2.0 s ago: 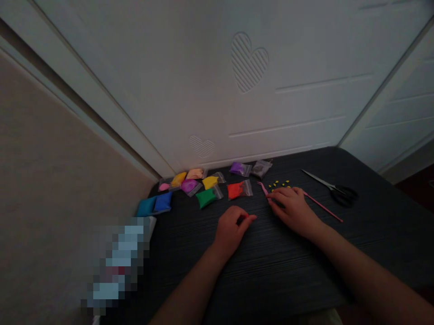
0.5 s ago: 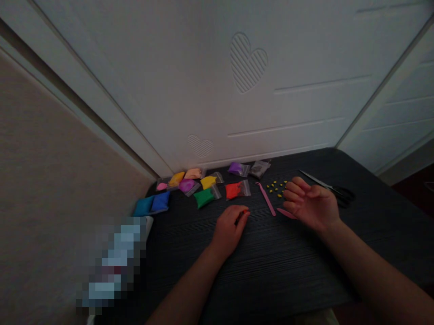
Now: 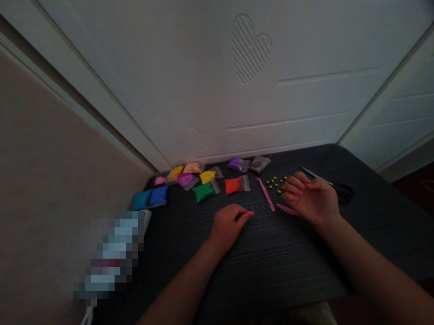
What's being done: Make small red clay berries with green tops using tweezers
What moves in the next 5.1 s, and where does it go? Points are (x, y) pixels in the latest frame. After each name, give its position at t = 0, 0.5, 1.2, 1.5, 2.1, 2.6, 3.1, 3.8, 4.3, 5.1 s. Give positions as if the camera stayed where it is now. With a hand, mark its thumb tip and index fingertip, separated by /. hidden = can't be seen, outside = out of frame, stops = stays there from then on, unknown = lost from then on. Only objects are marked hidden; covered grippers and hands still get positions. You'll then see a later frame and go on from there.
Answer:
tiny red clay bit: (246, 207) (247, 208) (245, 207) (246, 209) hidden hidden hidden hidden hidden (243, 223)
left hand: (251, 214)/(247, 217) (248, 210)/(247, 207) (247, 211)/(248, 207) (247, 212)/(249, 210) (245, 209)/(246, 215) (247, 212)/(250, 209) (251, 214)/(244, 222) (242, 209)/(251, 200) (250, 212)/(243, 223) (246, 225)/(244, 224)
right hand: (307, 186)/(310, 186) (307, 185)/(309, 185) (307, 188)/(310, 186) (306, 192)/(311, 186) (306, 189)/(310, 186) (305, 190)/(310, 186) (301, 187)/(307, 185) (297, 188)/(301, 186) (295, 188)/(300, 187) (269, 215)/(263, 210)

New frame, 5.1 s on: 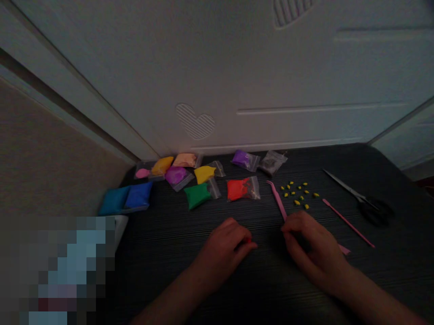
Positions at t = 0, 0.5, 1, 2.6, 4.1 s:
bag of red clay: (241, 189) (241, 189) (241, 189) (280, 170) (291, 197)
tiny red clay bit: (250, 241) (254, 243) (258, 244) (254, 258) (254, 258)
left hand: (255, 247)/(251, 244) (260, 251)/(259, 240) (252, 249)/(257, 239) unknown
right hand: (288, 240)/(282, 235) (282, 248)/(271, 241) (275, 241)/(266, 233) (330, 200)/(304, 175) (326, 215)/(313, 199)

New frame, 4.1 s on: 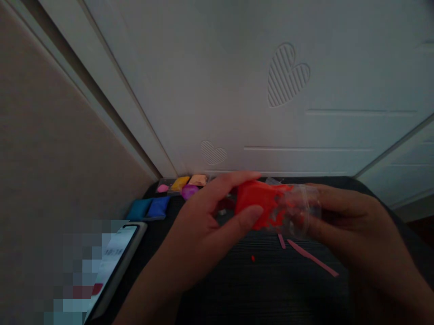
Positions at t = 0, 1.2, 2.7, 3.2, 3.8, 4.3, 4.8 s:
bag of red clay: (273, 206) (262, 214) (253, 220) (248, 212) (257, 214) (253, 222) (219, 182)
left hand: (260, 218)/(262, 178) (267, 234)/(269, 203) (263, 245)/(271, 206) (254, 229)/(254, 192) (263, 230)/(271, 198) (264, 240)/(266, 211) (227, 190)/(223, 173)
right hand: (290, 216)/(279, 204) (285, 216)/(275, 202) (273, 221)/(265, 200) (276, 222)/(268, 214) (275, 213)/(267, 197) (273, 215)/(268, 209) (310, 193)/(313, 183)

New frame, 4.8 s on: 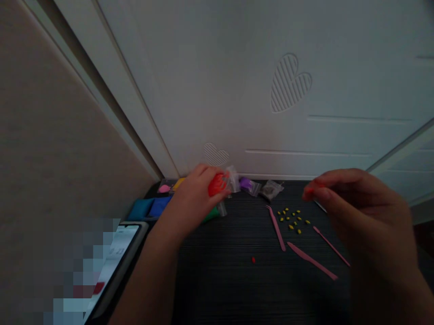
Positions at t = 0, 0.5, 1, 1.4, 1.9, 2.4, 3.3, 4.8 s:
bag of red clay: (222, 183) (249, 210) (254, 209) (253, 210) stops
small red clay lump: (310, 190) (250, 249) (251, 254) (253, 260) (253, 253) (278, 230) (283, 230) (274, 242)
left hand: (231, 192)/(226, 175) (253, 218)/(250, 206) (256, 218)/(253, 207) (256, 220)/(253, 208) (258, 220)/(256, 207) (245, 221)/(245, 213) (225, 227)/(215, 232) (247, 247)/(257, 233)
right hand: (311, 196)/(314, 186) (260, 255)/(255, 257) (256, 257)/(254, 265) (256, 264)/(251, 265) (257, 257)/(252, 258) (273, 236)/(268, 228) (289, 230)/(287, 230) (275, 246)/(271, 228)

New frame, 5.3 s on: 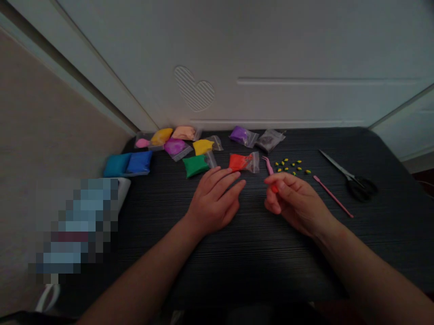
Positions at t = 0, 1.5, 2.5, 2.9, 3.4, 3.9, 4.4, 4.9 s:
small red clay lump: (274, 188) (264, 188) (266, 182) (266, 187) (276, 179) (277, 178) (267, 181) (266, 183)
right hand: (275, 186)/(267, 182) (265, 185)/(261, 188) (270, 186)/(264, 177) (268, 192)/(269, 183) (278, 175)/(272, 191) (275, 184)/(276, 189) (269, 186)/(262, 171) (268, 193)/(262, 174)

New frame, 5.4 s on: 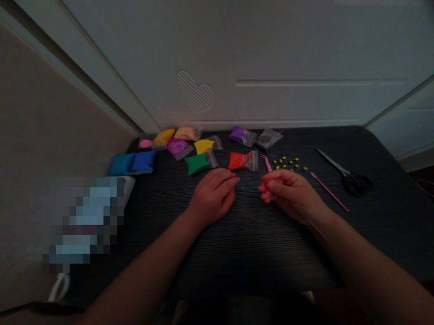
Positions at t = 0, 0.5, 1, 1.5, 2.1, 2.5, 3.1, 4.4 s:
small red clay lump: (267, 181) (266, 178) (272, 180) (273, 175) (277, 170) (272, 172) hidden (277, 168)
right hand: (268, 185)/(264, 178) (268, 180)/(265, 173) (273, 178)/(273, 181) (275, 173)/(269, 174) (280, 167)/(272, 172) (274, 173)/(268, 168) (295, 158)/(288, 179) (280, 168)/(276, 161)

